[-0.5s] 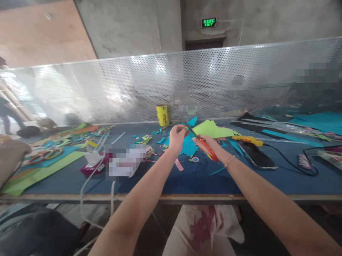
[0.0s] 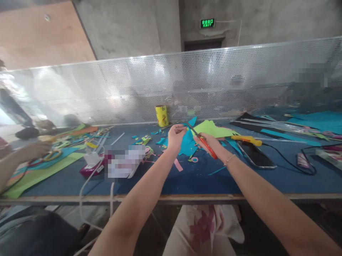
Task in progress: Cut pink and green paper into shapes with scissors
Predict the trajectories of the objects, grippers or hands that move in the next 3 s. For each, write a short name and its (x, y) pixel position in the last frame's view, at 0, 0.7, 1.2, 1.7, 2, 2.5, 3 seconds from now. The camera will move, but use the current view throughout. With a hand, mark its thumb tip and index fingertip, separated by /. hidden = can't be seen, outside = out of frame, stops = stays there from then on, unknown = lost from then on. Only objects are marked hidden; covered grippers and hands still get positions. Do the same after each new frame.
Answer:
scissors with red and yellow handles: (203, 143) (206, 136) (207, 135) (209, 132) (207, 133) (201, 142) (202, 144)
small green paper cutout: (184, 127) (195, 133) (196, 133) (198, 133) (197, 133) (183, 126) (184, 127)
left hand: (187, 130)/(183, 127) (195, 135)/(190, 129) (197, 136)/(191, 130) (199, 137)/(197, 136) (197, 133)/(195, 134) (185, 127)/(183, 127) (188, 128)/(185, 127)
right hand: (194, 139)/(198, 142) (198, 137)/(200, 133) (199, 135)/(202, 131) (200, 133)/(203, 129) (199, 135)/(201, 131) (192, 139)/(196, 141) (191, 141)/(196, 142)

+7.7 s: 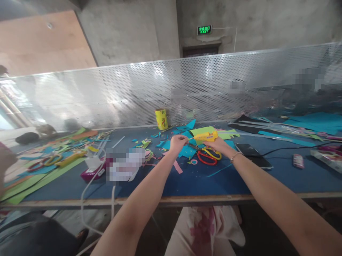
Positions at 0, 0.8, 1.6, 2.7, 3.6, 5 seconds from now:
yellow hot glue gun: (207, 137) (207, 137) (208, 136) (245, 141) (250, 143) (250, 143)
round pink and blue paper ornament: (193, 162) (193, 162) (193, 162) (193, 162) (193, 161) (200, 143)
right hand: (203, 144)/(207, 146) (204, 144)/(208, 146) (204, 144)/(207, 146) (244, 137)/(250, 136) (193, 160)/(195, 158) (197, 144)/(200, 144)

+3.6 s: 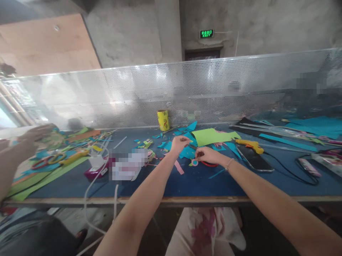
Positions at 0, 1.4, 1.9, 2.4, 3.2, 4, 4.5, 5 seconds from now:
small green paper cutout: (191, 141) (196, 144) (196, 143) (197, 143) stops
round pink and blue paper ornament: (194, 163) (201, 145) stops
left hand: (191, 141)/(189, 142) (195, 144)/(194, 142) (195, 145)/(195, 143) (195, 145)/(197, 144) (197, 144)/(197, 143) (197, 143)/(197, 142) (197, 143)/(197, 141) (201, 145)/(198, 140)
right hand: (195, 162)/(197, 160) (198, 146)/(202, 145) (199, 146)/(203, 146) (199, 146)/(202, 145) (200, 147)/(199, 142) stops

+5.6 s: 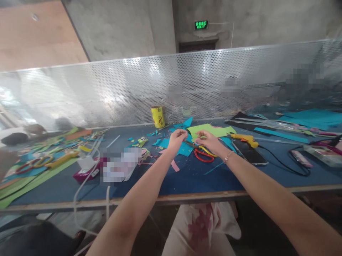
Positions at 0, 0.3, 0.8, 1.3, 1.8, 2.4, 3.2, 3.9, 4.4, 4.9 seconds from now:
round pink and blue paper ornament: (197, 142) (196, 141) (194, 139) (186, 133) (194, 139) (199, 137) (192, 150) (189, 156) (190, 149) (190, 141)
left hand: (188, 135)/(187, 134) (197, 141)/(194, 141) (194, 138)/(191, 140) (189, 139)/(185, 136) (193, 142)/(194, 141) (186, 130)/(188, 136) (180, 128)/(177, 135) (182, 133)/(180, 135) (177, 129)/(175, 136) (198, 147)/(191, 140)
right hand: (196, 141)/(196, 135) (195, 142)/(197, 136) (193, 146)/(193, 141) (199, 143)/(197, 142) (195, 139)/(197, 140) (197, 138)/(200, 137) (192, 151)/(192, 151) (192, 150)/(191, 150) (198, 138)/(196, 138) (202, 134)/(204, 134)

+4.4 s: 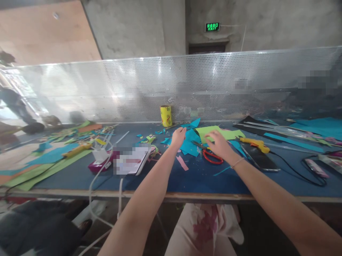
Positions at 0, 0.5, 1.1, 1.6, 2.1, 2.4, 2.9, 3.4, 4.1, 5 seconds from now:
round pink and blue paper ornament: (198, 149) (199, 142) (196, 153) (197, 153) (198, 154) (195, 154) (197, 159) stops
left hand: (186, 128)/(184, 136) (207, 148)/(200, 141) (206, 149)/(201, 143) (211, 153)/(204, 144) (208, 146)/(202, 146) (206, 153)/(204, 151) (191, 155)/(191, 148) (183, 167)/(183, 159) unknown
right hand: (207, 139)/(205, 139) (212, 136)/(214, 135) (223, 128)/(224, 127) (213, 136)/(212, 135) (236, 124)/(235, 122) (230, 138)/(228, 137) (225, 140)/(223, 141) (225, 142)/(222, 140) (224, 146)/(221, 129) (219, 141)/(219, 140)

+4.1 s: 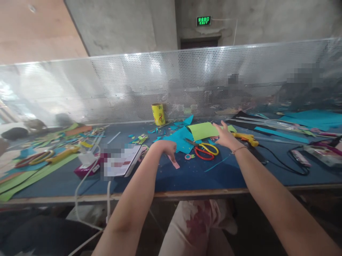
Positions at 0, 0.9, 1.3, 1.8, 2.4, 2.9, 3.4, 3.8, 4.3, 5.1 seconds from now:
pink paper strip: (175, 163) (175, 163) (173, 164) (171, 182) (195, 136) (195, 139) (197, 145) (197, 145) (192, 142) (187, 139)
right hand: (217, 142)/(213, 125) (212, 138)/(211, 136) (210, 139)/(210, 140) (208, 139)/(207, 140) (196, 144)/(195, 143) (193, 145)/(196, 144) (197, 137)/(195, 139) (198, 139)/(197, 142) unknown

